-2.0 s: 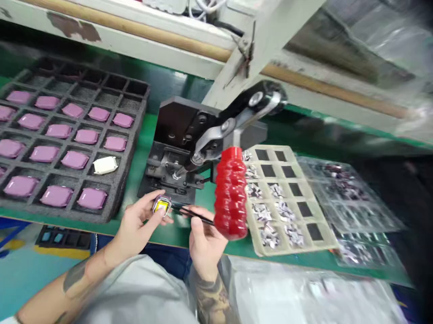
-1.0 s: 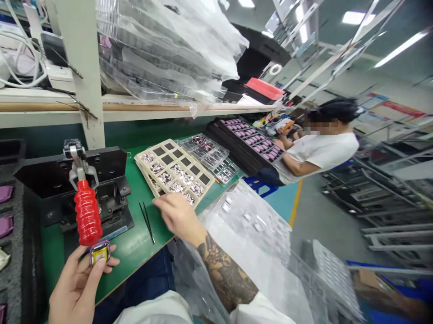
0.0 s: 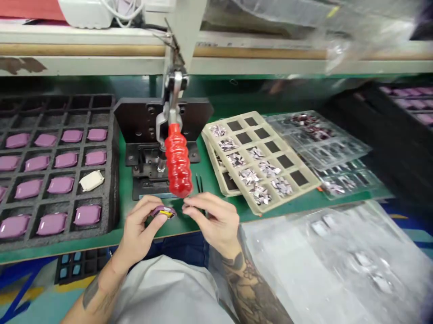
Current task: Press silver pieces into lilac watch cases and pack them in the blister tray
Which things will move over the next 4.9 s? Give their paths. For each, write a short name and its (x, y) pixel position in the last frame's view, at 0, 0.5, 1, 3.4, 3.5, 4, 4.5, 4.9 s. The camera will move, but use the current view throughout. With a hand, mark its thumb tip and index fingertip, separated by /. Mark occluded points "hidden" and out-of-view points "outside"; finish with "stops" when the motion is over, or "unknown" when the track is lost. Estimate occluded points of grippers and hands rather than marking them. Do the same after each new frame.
lilac watch case: (163, 212) (164, 229) (161, 218) (157, 214) (164, 213) (148, 208) (156, 207) (160, 214)
lilac watch back cover: hidden hidden hidden (428, 260) (389, 256) (152, 214) (156, 203) (160, 212)
small silver piece: (185, 207) (178, 211) (170, 216) hidden hidden hidden hidden hidden
left hand: (165, 214)/(169, 212) (170, 228)/(171, 233) (169, 222)/(171, 219) (163, 218)/(156, 203) (165, 215)/(157, 200) (155, 207)/(153, 193) (156, 209)/(158, 193) (159, 215)/(163, 207)
right hand: (185, 207)/(183, 204) (168, 218)/(166, 220) (175, 213)/(171, 215) (408, 264)/(404, 244) (357, 254)/(375, 240) (164, 219)/(151, 209) (166, 209)/(163, 195) (171, 210)/(168, 208)

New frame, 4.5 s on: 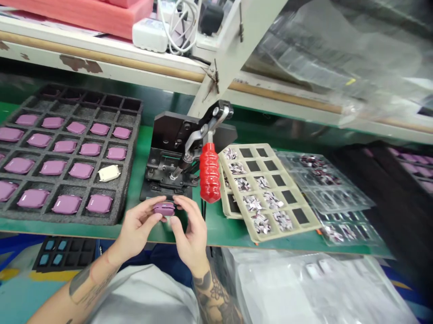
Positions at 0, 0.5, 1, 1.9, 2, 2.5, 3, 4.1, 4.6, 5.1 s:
black tweezers: (204, 210) (204, 210) (204, 210) (204, 210) (204, 210) (204, 210) (204, 210) (207, 197) (232, 233) (187, 214)
red press lever handle: (210, 174) (210, 174) (238, 142) (299, 71) (299, 71) (299, 71) hidden (209, 185) stops
lilac watch case: (164, 210) (167, 217) (163, 216) (162, 199) (168, 189) (164, 184) (160, 179) hidden hidden hidden
lilac watch case: hidden hidden hidden (177, 192) (184, 194) (174, 210) (29, 123) (127, 117) stops
lilac watch case: hidden hidden hidden hidden hidden hidden hidden hidden (144, 214) (161, 208)
lilac watch back cover: (164, 206) (167, 215) (163, 214) (162, 198) (167, 188) (164, 183) (160, 178) hidden hidden hidden
left hand: (163, 212)/(166, 198) (163, 218)/(168, 212) (172, 222)/(163, 208) (160, 208)/(167, 191) (162, 200)/(169, 187) (169, 218)/(172, 199) (51, 133)/(52, 124) (97, 89)/(85, 100) (143, 221)/(144, 200) (163, 211)/(163, 199)
right hand: (171, 215)/(172, 200) (177, 216)/(174, 214) unknown

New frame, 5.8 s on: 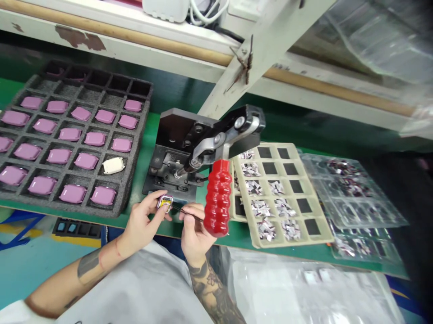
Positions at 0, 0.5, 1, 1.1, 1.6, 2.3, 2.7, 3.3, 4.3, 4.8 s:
black tweezers: (189, 213) (189, 214) (187, 209) (187, 207) (189, 212) (188, 214) (190, 214) (202, 212) (201, 205) (201, 205)
lilac watch case: (165, 203) (166, 205) (167, 206) (167, 206) (166, 203) (164, 203) (160, 196) (155, 198) (161, 209) (167, 213)
small silver piece: hidden hidden hidden hidden hidden hidden hidden hidden (274, 165) (179, 211)
left hand: (167, 207)/(168, 193) (170, 211)/(169, 195) (170, 210)/(170, 196) (169, 210)/(170, 196) (169, 209)/(169, 194) (165, 204)/(165, 192) (159, 196)/(159, 186) (162, 206)/(158, 192) (166, 212)/(165, 205) (171, 214)/(174, 213)
right hand: (186, 214)/(184, 211) (195, 211)/(191, 215) (197, 207)/(189, 208) (196, 208)/(188, 206) (182, 212)/(181, 207) (190, 212)/(187, 209) (203, 215)/(198, 215) (213, 205)/(204, 196) (283, 175)/(272, 168) (182, 210)/(177, 208)

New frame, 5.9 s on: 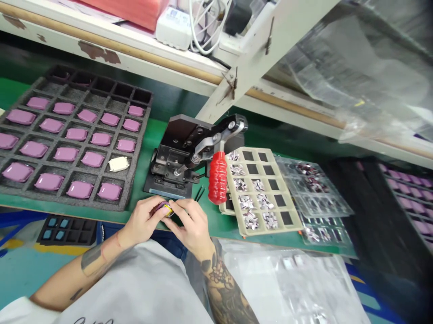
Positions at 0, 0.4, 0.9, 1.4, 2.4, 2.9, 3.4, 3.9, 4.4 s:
red press lever handle: (218, 178) (218, 178) (218, 178) (218, 178) (218, 178) (217, 186) (317, 86) (297, 73) (297, 73)
lilac watch case: hidden hidden hidden hidden hidden hidden (172, 176) (185, 186) (201, 199)
lilac watch case: (162, 209) (161, 201) hidden hidden (166, 199) (165, 203) (164, 200) (175, 223) (170, 181)
lilac watch back cover: hidden hidden outside (344, 312) (166, 196) (165, 201) (164, 199) (175, 222) (170, 180)
left hand: (167, 205)/(167, 212) (165, 204)/(162, 198) unknown
right hand: (164, 218)/(166, 201) (187, 227)/(196, 209) (333, 322)/outside (349, 318)/(343, 305) (173, 201)/(171, 193) (196, 198)/(198, 188) (257, 185)/(341, 136) (174, 184)/(165, 177) (200, 208)/(201, 190)

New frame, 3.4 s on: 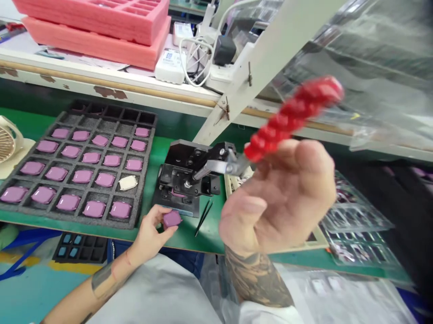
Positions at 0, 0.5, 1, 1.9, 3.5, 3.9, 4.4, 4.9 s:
black tweezers: (203, 218) (203, 218) (203, 218) (203, 218) (221, 237) (214, 233) (203, 227) (207, 224)
red press lever handle: (294, 117) (217, 203) stops
lilac watch case: (178, 193) (191, 204) (208, 217) (129, 193) (127, 129) stops
lilac watch case: (172, 219) (184, 244) (177, 198) (172, 195) hidden hidden hidden hidden
lilac watch case: hidden hidden hidden hidden (136, 227) (175, 217) (175, 218) (171, 214)
lilac watch back cover: hidden hidden (207, 216) (130, 191) (127, 129) stops
lilac watch back cover: (172, 218) (184, 242) (177, 197) (171, 194) hidden hidden hidden hidden
left hand: (176, 227)/(171, 213) (180, 249)/(186, 231) (174, 205)/(182, 197) (128, 195)/(135, 187) (135, 224)/(138, 204) (179, 219)/(178, 209) (177, 222)/(178, 207) (174, 217)/(173, 201)
right hand: (246, 211)/(305, 172) (181, 201)/(172, 194) (208, 227)/(207, 208) (279, 181)/(355, 124) (213, 232)/(212, 224) (197, 226)/(197, 223) (191, 223)/(191, 221) (205, 226)/(206, 224)

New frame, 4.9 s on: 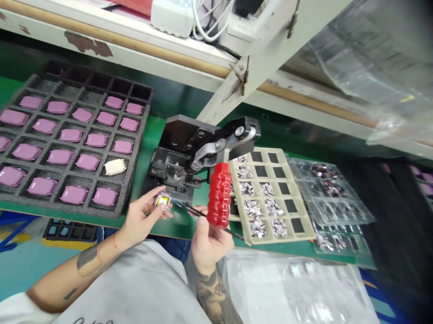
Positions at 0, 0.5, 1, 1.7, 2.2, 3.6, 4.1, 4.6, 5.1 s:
black tweezers: (200, 213) (230, 213) (254, 225) (200, 208) (200, 208) (200, 208) (200, 208) (200, 208) hidden
lilac watch case: (162, 202) (163, 203) (162, 201) (160, 202) (164, 211) (157, 213) (160, 208) (164, 202) (160, 203)
lilac watch back cover: hidden hidden hidden hidden hidden hidden (305, 270) (284, 259) (179, 205)
small silver piece: hidden hidden hidden (243, 169) (248, 188) hidden hidden hidden hidden
left hand: (165, 205)/(166, 187) (158, 201)/(164, 187) (163, 203)/(165, 188) (162, 204)/(159, 195) (168, 213)/(169, 208) (161, 218)/(152, 207) unknown
right hand: (198, 216)/(199, 213) (213, 210)/(214, 207) (235, 217)/(231, 219) (254, 175)/(242, 171) (250, 192)/(243, 190) (285, 248)/(276, 248) (293, 265)/(302, 265) (281, 270)/(289, 260) (180, 212)/(183, 202)

